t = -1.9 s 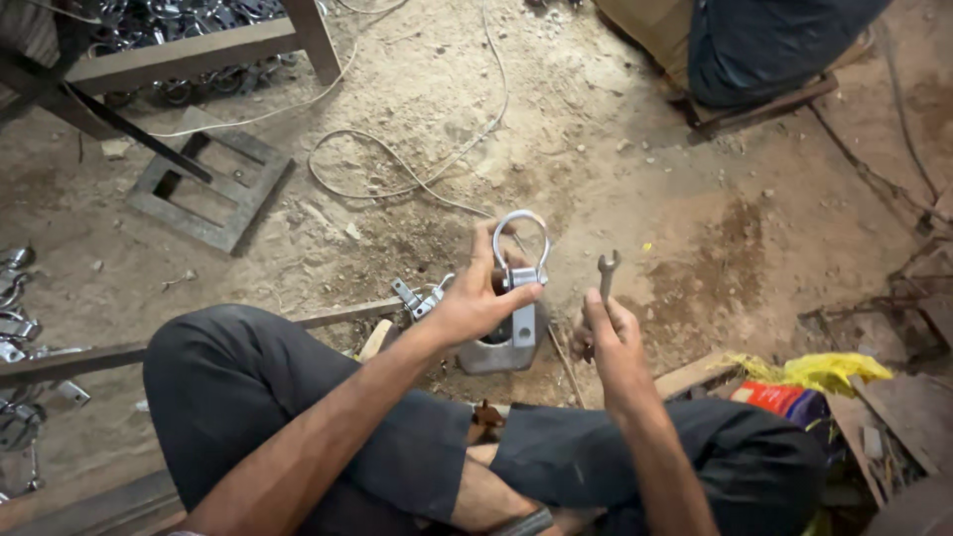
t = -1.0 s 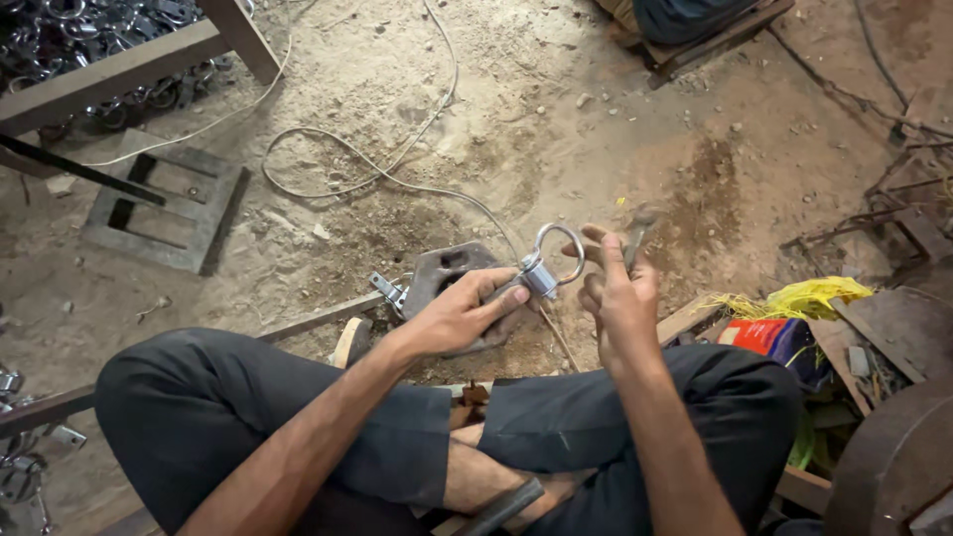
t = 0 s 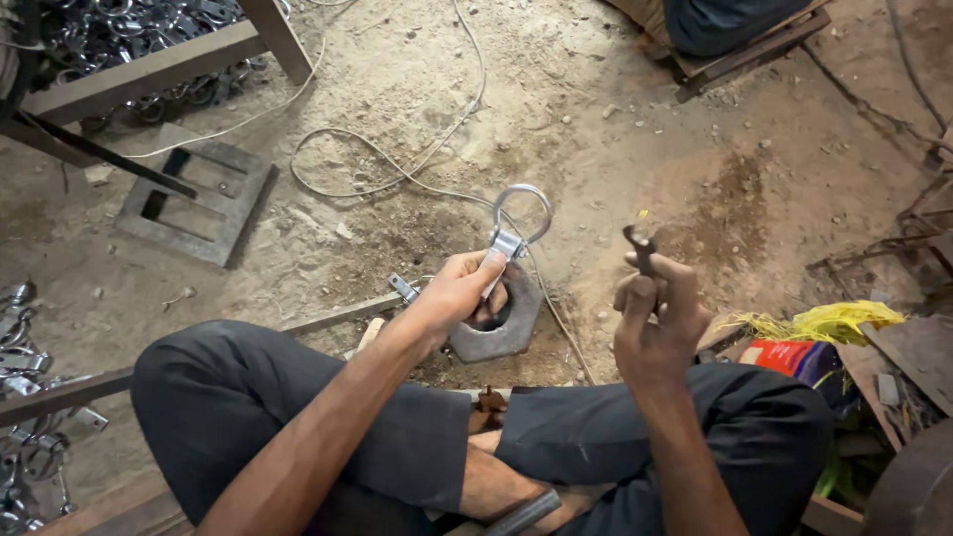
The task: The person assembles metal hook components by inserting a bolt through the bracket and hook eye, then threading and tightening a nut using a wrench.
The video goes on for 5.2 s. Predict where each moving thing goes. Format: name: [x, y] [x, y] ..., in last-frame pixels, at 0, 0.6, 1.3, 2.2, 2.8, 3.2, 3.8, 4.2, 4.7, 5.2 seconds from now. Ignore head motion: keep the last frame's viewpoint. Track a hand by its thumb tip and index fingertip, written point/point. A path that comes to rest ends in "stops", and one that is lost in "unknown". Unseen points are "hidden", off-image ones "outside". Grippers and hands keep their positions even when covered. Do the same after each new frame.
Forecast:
silver ring hook with bracket: [508, 243] [501, 246] [512, 243] [538, 276] [506, 223] [500, 222] [505, 224] [499, 219] [514, 233] [525, 246]
dark open-end wrench: [646, 268] [581, 293] [540, 324] [587, 270] [574, 261] [547, 267] [560, 261] [569, 266] [576, 259] [586, 264]
left hand: [501, 256]/[511, 281] [500, 252]/[511, 278] [507, 244]/[518, 275] [528, 283]/[516, 317] [493, 234]/[505, 270] [495, 240]/[519, 271] [487, 227]/[491, 281] [495, 236]/[518, 286] [522, 256]/[528, 293] [515, 260]/[515, 314]
right hand: [640, 268]/[645, 255] [574, 281]/[570, 284] [538, 321]/[540, 328] [582, 270]/[586, 263] [588, 272]/[578, 251] [552, 282]/[551, 251] [559, 278]/[561, 238] [567, 275]/[572, 253] [578, 273]/[578, 244] [579, 272]/[578, 247]

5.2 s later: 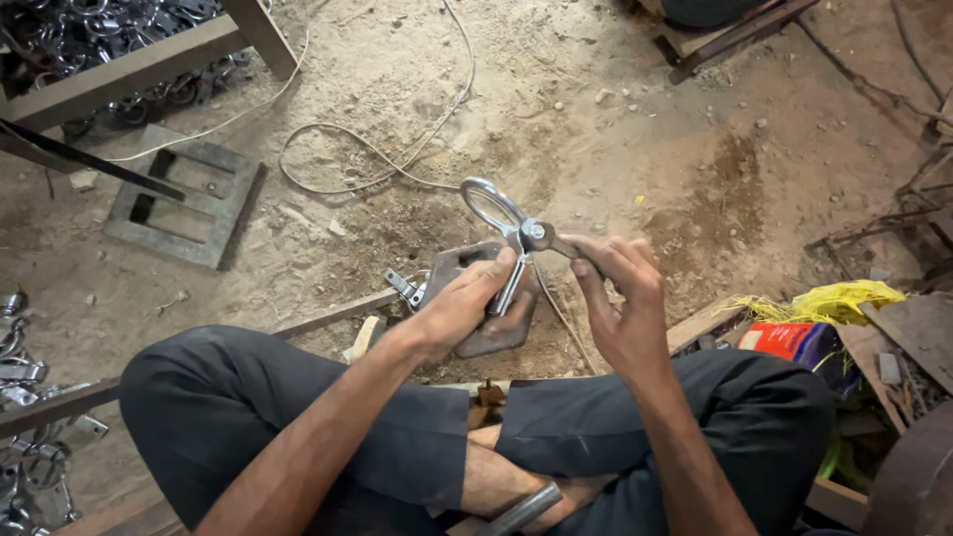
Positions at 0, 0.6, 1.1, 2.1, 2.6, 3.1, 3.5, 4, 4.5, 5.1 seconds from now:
silver ring hook with bracket: [518, 237] [524, 279] [541, 310] [520, 271] [578, 306] [560, 296] [549, 303] [510, 267] [490, 255] [501, 259]
dark open-end wrench: [581, 252] [598, 281] [609, 307] [640, 288] [666, 268] [630, 266] [631, 248] [631, 253] [526, 301] [529, 304]
left hand: [509, 251]/[512, 307] [521, 289]/[492, 330] [521, 320]/[532, 335] [520, 277]/[510, 302] [556, 335]/[556, 341] [555, 313]/[570, 309] [551, 352]/[577, 326] [502, 231]/[511, 253] [471, 226]/[493, 224] [466, 227]/[495, 225]
right hand: [574, 261]/[572, 235] [607, 260]/[607, 271] [608, 275]/[622, 293] [573, 313]/[602, 264] [637, 241]/[621, 272] [609, 255]/[584, 260] [580, 263]/[581, 245] [616, 251]/[605, 253] [527, 295]/[513, 301] [530, 295]/[523, 292]

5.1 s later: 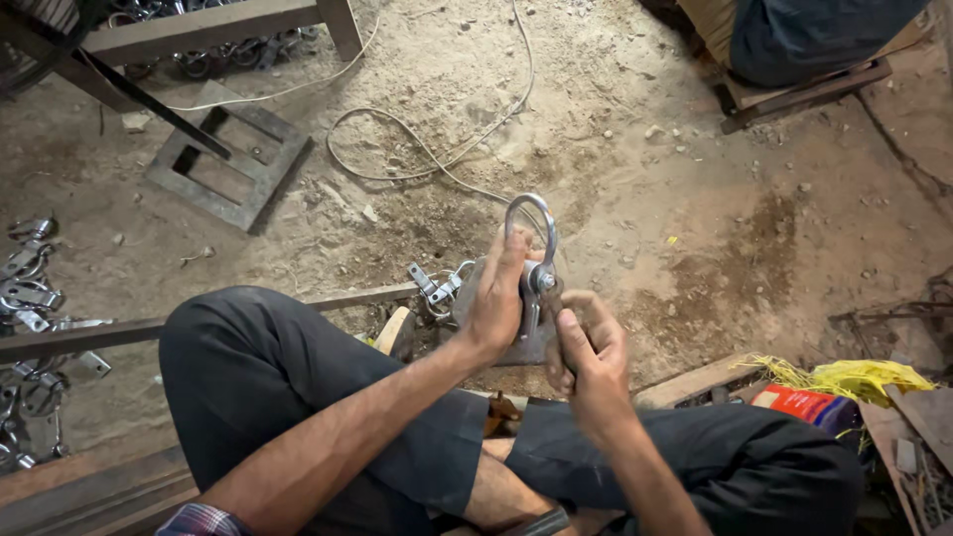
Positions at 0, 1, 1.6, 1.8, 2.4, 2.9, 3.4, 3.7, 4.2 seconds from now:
silver ring hook with bracket: [538, 275] [514, 281] [518, 286] [523, 289] [526, 301] [523, 308] [516, 285] [534, 293] [552, 287]
dark open-end wrench: [561, 325] [534, 331] [555, 323] [558, 325] [561, 334] [565, 337] [527, 325] [535, 335] [547, 348]
left hand: [512, 239]/[536, 241] [485, 217]/[521, 259] [495, 224]/[518, 273] [507, 227]/[526, 276] [518, 242]/[526, 290] [523, 252]/[532, 299] [495, 240]/[513, 275] [510, 241]/[527, 279] [540, 274]/[528, 240]
right hand: [564, 316]/[556, 312] [534, 317]/[537, 317] [543, 319]/[541, 316] [548, 321]/[547, 320] [557, 333]/[559, 332] [557, 336]/[558, 331] [527, 312]/[519, 324] [548, 331]/[523, 321] [561, 334]/[500, 343]

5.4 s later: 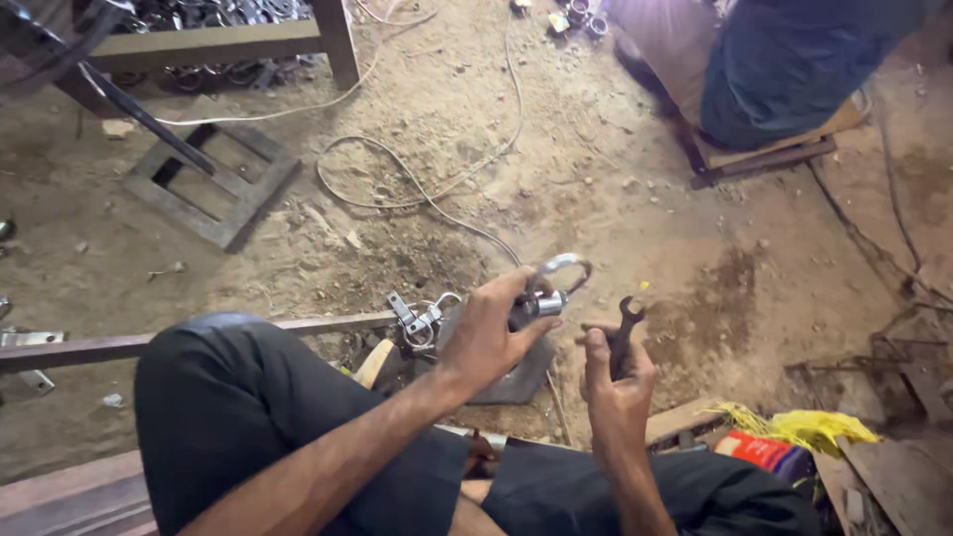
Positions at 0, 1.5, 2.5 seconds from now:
silver ring hook with bracket: [546, 298] [571, 319] [544, 329]
dark open-end wrench: [621, 342] [651, 347] [593, 343]
left hand: [560, 323]/[545, 288] [580, 337]/[583, 300] [561, 306]/[561, 320]
right hand: [594, 333]/[586, 331] [618, 328]/[617, 326] [617, 331]/[581, 303]

